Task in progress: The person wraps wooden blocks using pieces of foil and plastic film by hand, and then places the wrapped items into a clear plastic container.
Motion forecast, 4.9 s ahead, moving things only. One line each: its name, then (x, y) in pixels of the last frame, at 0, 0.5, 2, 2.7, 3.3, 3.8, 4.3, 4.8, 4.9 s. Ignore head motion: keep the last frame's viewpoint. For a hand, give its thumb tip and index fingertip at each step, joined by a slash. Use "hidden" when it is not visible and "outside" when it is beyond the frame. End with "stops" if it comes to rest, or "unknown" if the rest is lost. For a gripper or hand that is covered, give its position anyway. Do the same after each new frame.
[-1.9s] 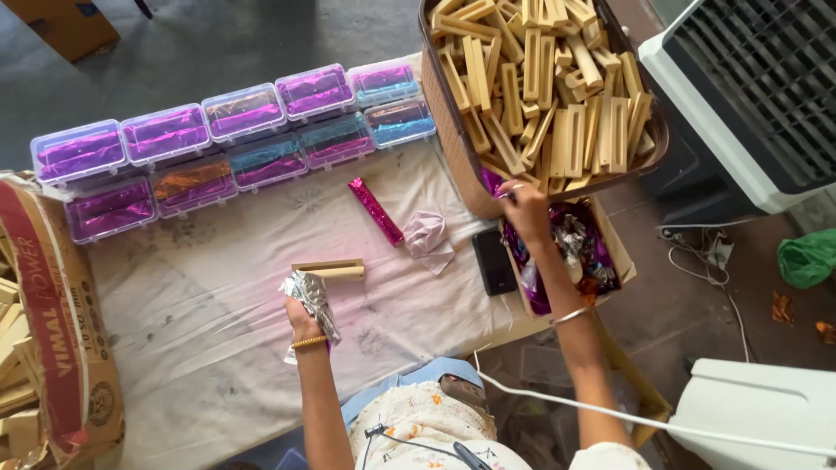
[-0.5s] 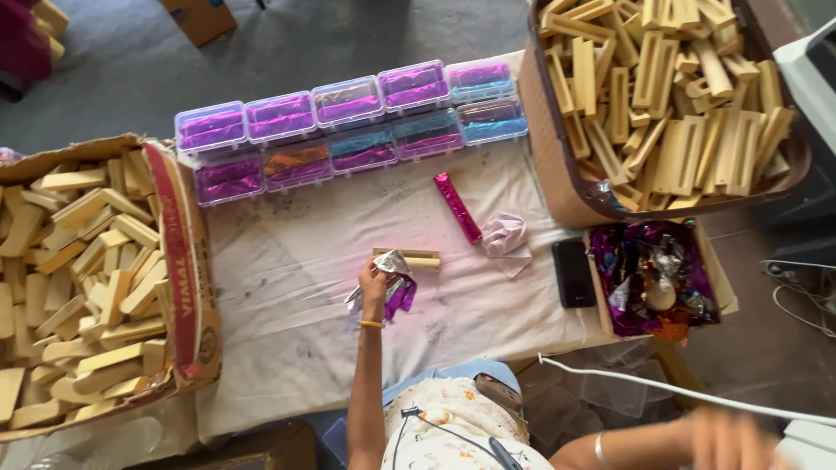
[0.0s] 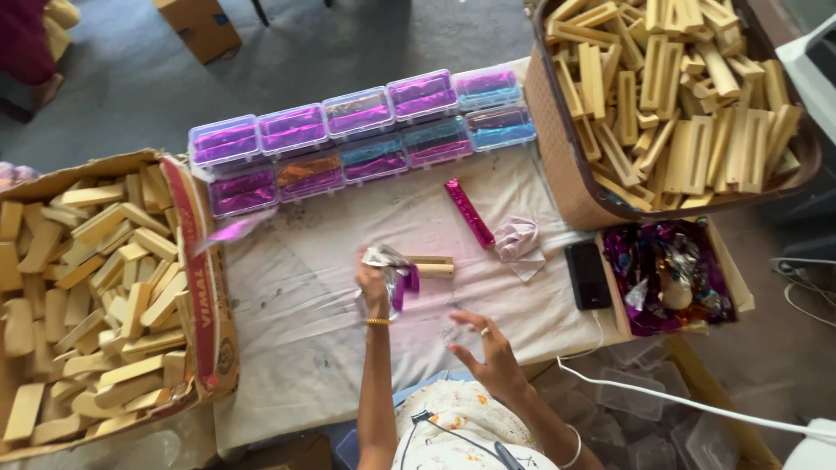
purple and silver foil sheet: (393, 277) (349, 319) (390, 301) (346, 294) (392, 334) (375, 324) (378, 319) (374, 334) (375, 334)
grooved wooden block: (428, 261) (428, 261) (428, 261) (428, 261) (428, 261) (428, 261) (428, 261) (412, 259) (411, 262)
smooth wooden insert block: (434, 269) (434, 269) (434, 269) (434, 269) (434, 269) (434, 269) (434, 269) (412, 265) (411, 268)
left hand: (369, 256)/(367, 246) (413, 284)/(411, 281) (355, 279)/(353, 276) (376, 287)/(377, 285) (396, 298)/(390, 293) (407, 313)/(384, 289) (404, 307)/(378, 285) (396, 322)/(401, 300) (394, 321)/(401, 298)
right hand: (453, 348)/(455, 319) (395, 339)/(415, 271) (456, 257)/(452, 252) (383, 329)/(398, 283) (417, 293)/(411, 288) (411, 299)/(415, 286) (421, 295)/(423, 292) (422, 274)/(423, 249) (425, 278)/(418, 254)

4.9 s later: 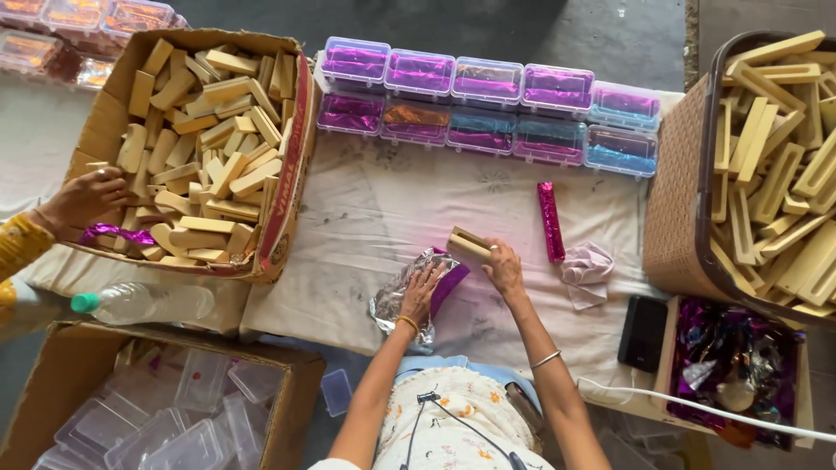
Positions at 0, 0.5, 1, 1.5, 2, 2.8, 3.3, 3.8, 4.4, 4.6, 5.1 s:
grooved wooden block: (473, 243) (473, 241) (472, 243) (470, 244) (468, 238) (481, 242) (481, 250) (494, 266) (491, 266) (490, 264) (489, 259)
smooth wooden insert block: (469, 249) (469, 236) (475, 237) (470, 237) (470, 230) (484, 235) (486, 242) (530, 238) (496, 259) (497, 257) (492, 253)
left hand: (437, 291)/(452, 272) (438, 273)/(439, 251) (452, 281)/(439, 253) (450, 279)/(436, 255) (430, 280)/(435, 260) (427, 277)/(433, 259) (434, 275)/(431, 260) (426, 279)/(431, 260) stops
right hand: (483, 263)/(486, 238) (487, 259)/(479, 233) (487, 256)/(489, 232) (486, 255)/(489, 230) (486, 253)/(482, 228) (487, 254)/(495, 233) (490, 253)/(502, 242) (528, 251)/(537, 253) (507, 275)/(514, 262) (508, 273)/(513, 259) (492, 273)/(504, 256)

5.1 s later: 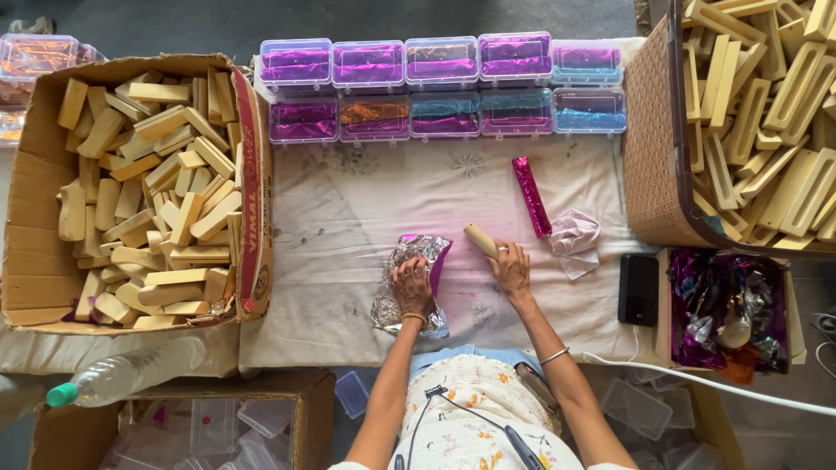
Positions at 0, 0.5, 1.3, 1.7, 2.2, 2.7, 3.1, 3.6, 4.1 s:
purple and silver foil sheet: (410, 283) (431, 271) (454, 264) (455, 265) (452, 265) (454, 266) (455, 269) (461, 264) (476, 263)
grooved wooden block: (481, 244) (484, 240) (466, 237) (455, 229) (451, 228) (453, 232) (457, 237) (457, 232) (466, 236)
smooth wooden insert block: (483, 238) (486, 234) (467, 232) (456, 224) (452, 222) (454, 225) (457, 231) (457, 227) (467, 231)
left hand: (422, 274)/(424, 257) (449, 277)/(434, 247) (473, 267)/(446, 235) (456, 270)/(447, 242) (464, 273)/(451, 244) (483, 279)/(470, 255) (480, 280)/(468, 253) (502, 292)/(501, 271) (448, 229)/(447, 234)
right hand: (487, 258)/(496, 239) (491, 254)/(499, 240) (485, 242)/(482, 228) (476, 228)/(470, 218) (474, 228)/(466, 216) (472, 235)/(467, 219) (470, 246)/(469, 222) (477, 231)/(474, 221) (487, 236)/(484, 223)

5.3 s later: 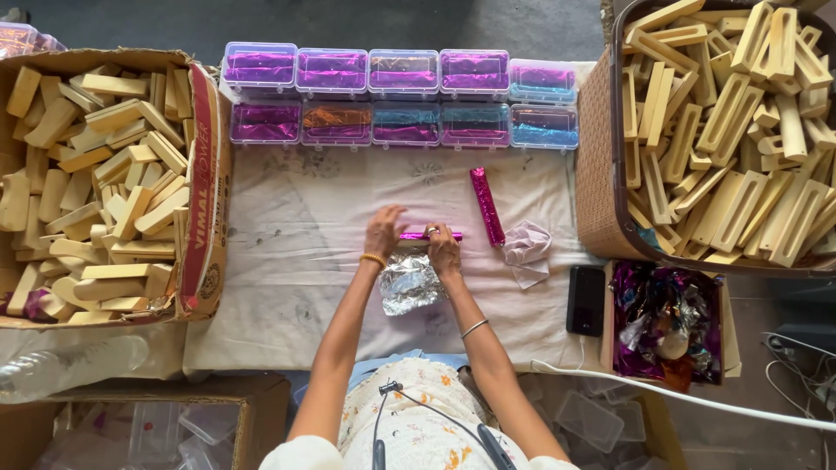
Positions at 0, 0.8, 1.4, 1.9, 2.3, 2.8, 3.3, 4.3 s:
purple and silver foil sheet: (418, 268) (422, 265) (419, 267) (421, 260) (421, 252) (421, 251) (421, 256) (420, 265)
left hand: (403, 221)/(396, 204) (409, 236)/(410, 233) (415, 244)/(410, 236) (408, 262)/(409, 254) (412, 259)/(408, 241) (417, 266)/(419, 249) (440, 295)/(452, 284) (423, 274)/(399, 257)
right hand: (435, 237)/(428, 232) (432, 235)/(430, 237) (420, 248)/(422, 235) (424, 245)/(422, 231) (430, 232)/(424, 223) (423, 238)/(425, 227) (428, 242)/(425, 224) (418, 259)/(422, 243)

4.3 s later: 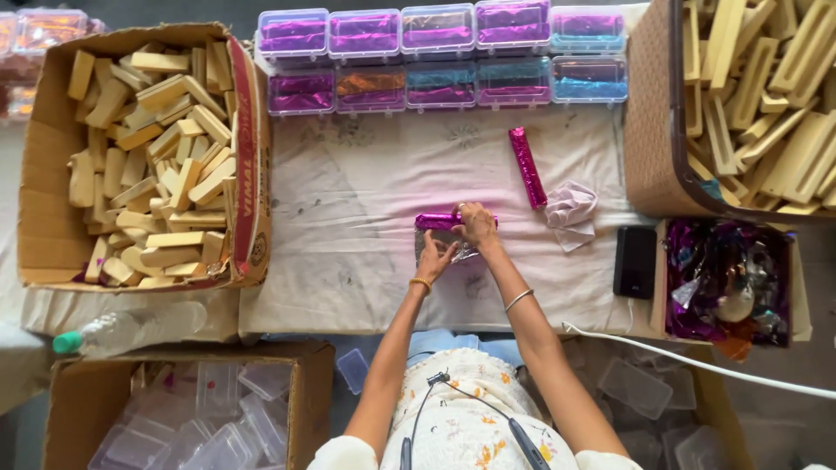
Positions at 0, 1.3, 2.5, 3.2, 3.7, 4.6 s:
purple and silver foil sheet: (453, 234) (429, 229) (442, 239) (437, 240) (437, 243) (439, 247)
left hand: (457, 243)/(432, 226) (456, 256)/(440, 220) (449, 257)/(438, 227) (446, 258)/(441, 228) (447, 257)/(442, 229) (447, 262)/(445, 244)
right hand: (451, 227)/(455, 211) (449, 225)/(450, 209) (460, 229)/(452, 211) (457, 226)/(449, 211) (454, 231)/(452, 215) (465, 248)/(468, 229)

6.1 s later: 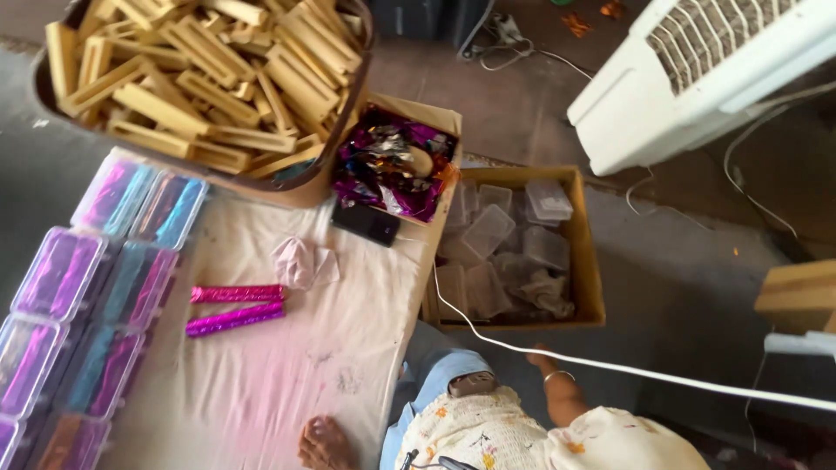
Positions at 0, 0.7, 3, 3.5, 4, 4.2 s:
clear plastic container with red dot: hidden hidden hidden (336, 419) (310, 447) (311, 439)
left hand: (325, 414)/(312, 417) (400, 332)/(394, 329) (395, 322)/(384, 314) outside outside (350, 453)/outside
right hand: (525, 350)/(533, 349) (490, 321)/(496, 314) unknown

